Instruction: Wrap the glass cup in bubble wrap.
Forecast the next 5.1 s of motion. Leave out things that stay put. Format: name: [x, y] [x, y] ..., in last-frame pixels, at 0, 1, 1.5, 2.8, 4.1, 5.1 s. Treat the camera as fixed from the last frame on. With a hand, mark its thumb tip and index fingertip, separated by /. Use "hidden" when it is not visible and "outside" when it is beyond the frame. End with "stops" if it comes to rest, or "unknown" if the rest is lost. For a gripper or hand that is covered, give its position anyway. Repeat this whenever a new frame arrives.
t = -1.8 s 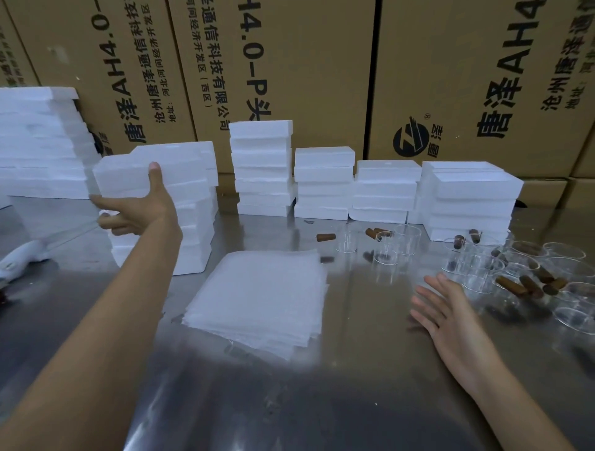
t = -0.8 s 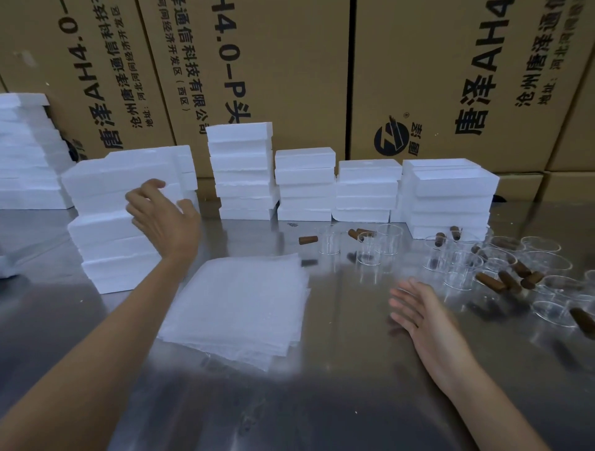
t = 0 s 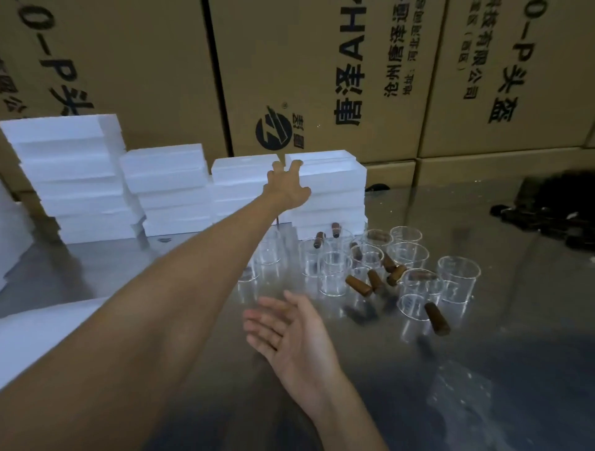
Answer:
white foam box base: [327, 177] [231, 336] [211, 342] stops
glass cup with wooden handle: [335, 273] [335, 273] [328, 271] [194, 317] [184, 314] [211, 330]
bubble wrap sheet: [37, 335] [37, 335] [6, 392] [116, 299] [193, 318] [238, 303]
left hand: [305, 187]/[299, 164] [208, 337]/[206, 326] [111, 336]/[99, 332] [174, 302]/[187, 313] [161, 309]/[179, 264] [197, 343]/[209, 301]
right hand: [281, 293]/[255, 301] [355, 298]/[364, 276] [338, 288]/[348, 288] [207, 313]/[202, 322] [198, 318]/[191, 310] [263, 303]/[257, 300]

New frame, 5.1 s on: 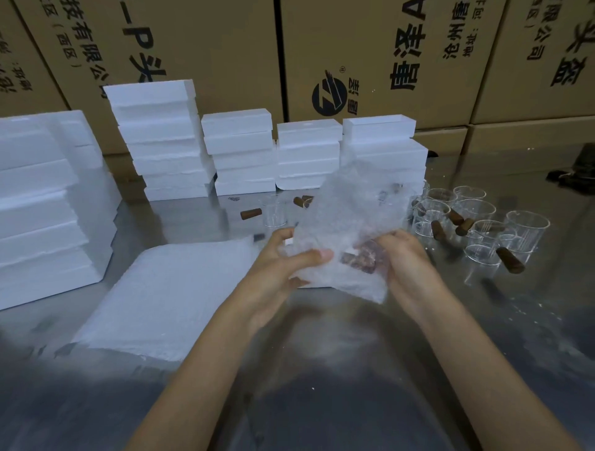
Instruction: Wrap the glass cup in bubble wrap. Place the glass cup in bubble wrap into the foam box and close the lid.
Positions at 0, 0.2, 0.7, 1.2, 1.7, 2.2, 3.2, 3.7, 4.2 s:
white foam box base: [311, 274] [311, 274] [311, 274] [311, 274] [311, 274] [340, 257] [329, 267] [331, 276] [331, 276]
glass cup with wooden handle: [321, 258] [331, 280] [322, 287] [319, 287] [320, 284] [317, 252] [304, 251] [311, 253] [311, 253]
bubble wrap sheet: [351, 232] [335, 250] [324, 262] [319, 285] [320, 282] [324, 252] [311, 249] [318, 252] [318, 252]
left hand: [330, 257]/[315, 235] [348, 294]/[338, 256] [320, 279]/[320, 260] [316, 262]/[323, 267] [340, 276]/[320, 279] [327, 272]/[305, 252] [312, 261]/[303, 228] [318, 239]/[310, 203] [368, 171]/[358, 138]
right hand: [361, 239]/[359, 235] [358, 254]/[349, 246] [338, 266]/[338, 249] [338, 272]/[334, 299] [340, 265]/[319, 266] [368, 246]/[356, 241] [359, 252]/[355, 254] [376, 239]/[370, 244] [387, 234]/[379, 242]

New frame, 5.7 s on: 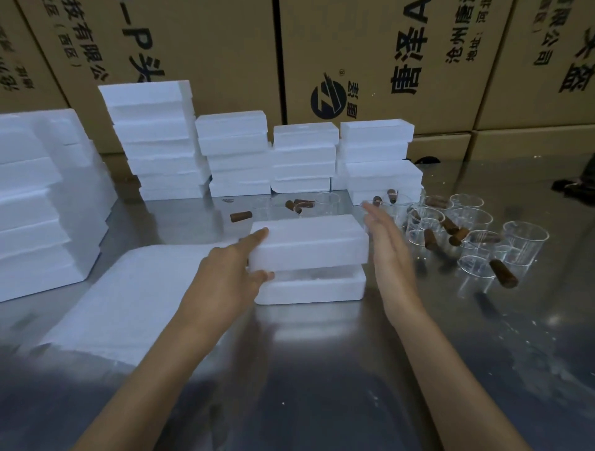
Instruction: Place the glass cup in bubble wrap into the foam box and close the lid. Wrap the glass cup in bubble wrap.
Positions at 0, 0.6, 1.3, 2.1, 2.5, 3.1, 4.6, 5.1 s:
white foam box base: [310, 286] [310, 286] [309, 288] [319, 261] [273, 245] [36, 247] [27, 311] [27, 311]
white foam box lid: [309, 243] [305, 251] [307, 253] [320, 231] [274, 212] [3, 211] [24, 272] [24, 272]
left hand: [271, 268]/[263, 224] [268, 278]/[265, 231] [264, 279]/[266, 239] [283, 268]/[258, 209] [270, 222]/[263, 225] [25, 196]/[33, 229] [249, 193]/[228, 177] [361, 185]/[361, 169]
right hand: [365, 218]/[358, 205] [346, 245]/[344, 227] [340, 251]/[341, 229] [360, 238]/[358, 227] [305, 230]/[328, 211] [328, 236]/[341, 228] [329, 254]/[330, 252] [334, 250]/[333, 263]

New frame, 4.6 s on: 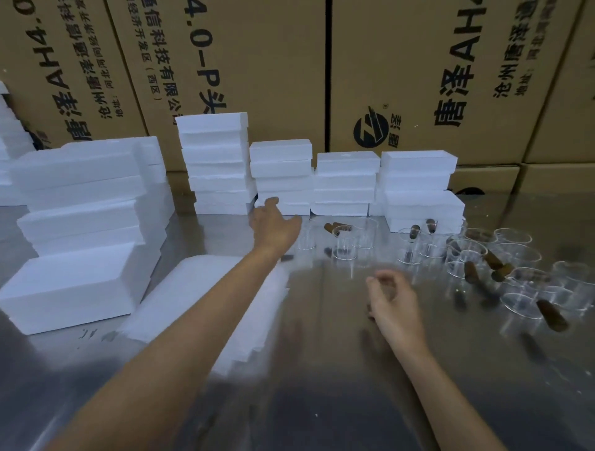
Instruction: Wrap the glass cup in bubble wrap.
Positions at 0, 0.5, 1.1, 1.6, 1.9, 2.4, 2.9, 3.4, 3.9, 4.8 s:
white foam box base: [425, 205] [434, 201] [432, 203] [425, 186] [386, 207] [368, 291] [364, 285] stops
glass cup with wooden handle: [465, 259] [465, 259] [465, 259] [465, 259] [465, 259] [465, 259] [464, 259] [454, 249] [317, 222] [315, 259]
bubble wrap sheet: [195, 299] [195, 299] [195, 299] [195, 299] [195, 299] [195, 299] [214, 302] [212, 304] [254, 270] [286, 253]
left hand: [294, 215]/[277, 199] [400, 213]/[400, 197] [379, 218]/[390, 191] [393, 188]/[382, 177] [333, 180]/[327, 197] [316, 268]/[310, 249] [274, 268]/[263, 277] [262, 298]/[245, 296] [283, 254]/[284, 262] [284, 237]/[295, 241]
right hand: [366, 277]/[367, 276] [371, 274]/[369, 286] [371, 272]/[367, 284] [375, 275]/[366, 280] [392, 272]/[385, 274] [433, 271]/[426, 270] [463, 268]/[473, 268] [470, 263]/[472, 270] [334, 261]/[330, 259] [342, 268]/[340, 276]

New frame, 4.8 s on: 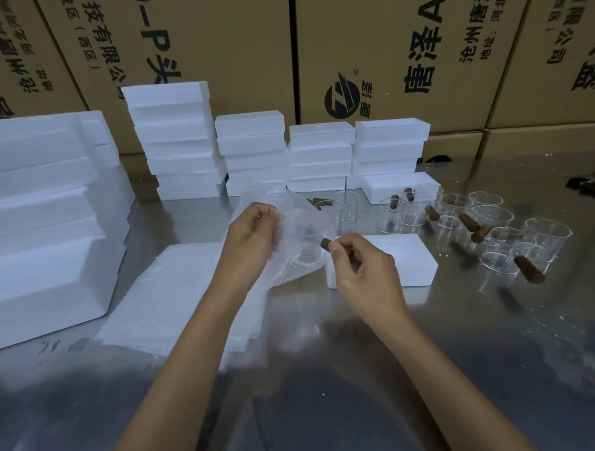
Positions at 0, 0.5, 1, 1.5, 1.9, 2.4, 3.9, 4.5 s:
glass cup with wooden handle: [302, 237] [314, 226] [303, 234] [298, 242] [284, 234] [282, 216] [317, 293] [320, 290]
bubble wrap sheet: [284, 232] [308, 226] [312, 237] [314, 235] [317, 213] [307, 195] [318, 290] [324, 288]
left hand: [269, 216]/[282, 220] [321, 238]/[319, 232] [286, 202]/[280, 194] [303, 221]/[289, 201] [292, 221]/[288, 206] [289, 210]/[289, 200] [317, 282]/[325, 291] [342, 303]/[320, 301]
right hand: [333, 244]/[331, 253] [352, 237]/[335, 245] [335, 254]/[321, 247] [327, 250]/[321, 258] [398, 207]/[391, 203] [347, 226]/[361, 223] [343, 262]/[331, 263] [367, 246]/[347, 248]

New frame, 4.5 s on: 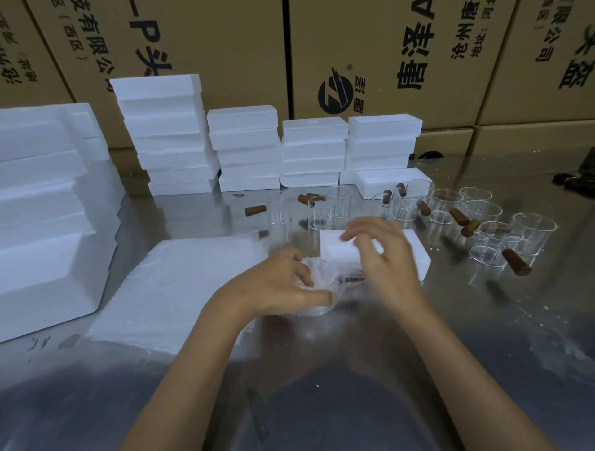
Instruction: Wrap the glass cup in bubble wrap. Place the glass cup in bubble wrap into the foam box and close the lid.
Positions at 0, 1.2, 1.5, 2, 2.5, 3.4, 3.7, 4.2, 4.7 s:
white foam box base: [372, 254] [343, 276] [347, 277] [355, 273] [342, 279] stops
white foam box lid: [392, 181] [392, 181] [392, 181] [392, 181] [392, 181] [381, 158] [354, 167] [345, 220] [350, 241]
glass cup with wooden handle: [314, 284] [310, 254] [312, 252] [330, 252] [330, 252] [330, 252] [330, 252] [330, 252] hidden
bubble wrap sheet: [318, 282] [319, 254] [319, 251] [336, 251] [336, 251] [336, 251] [336, 251] [336, 251] hidden
left hand: [336, 296]/[314, 294] [324, 264]/[307, 253] [323, 261]/[327, 234] [344, 257]/[337, 218] [372, 186]/[373, 177] [357, 151]/[356, 150] [304, 147]/[306, 158] [304, 206]/[306, 205] [317, 218]/[306, 212]
right hand: [360, 239]/[341, 242] [357, 260]/[366, 241] [364, 261]/[368, 242] [392, 257]/[389, 238] [409, 236]/[404, 233] [408, 234]/[406, 236] [387, 233]/[383, 234] [421, 196]/[389, 202] [408, 223]/[402, 240]

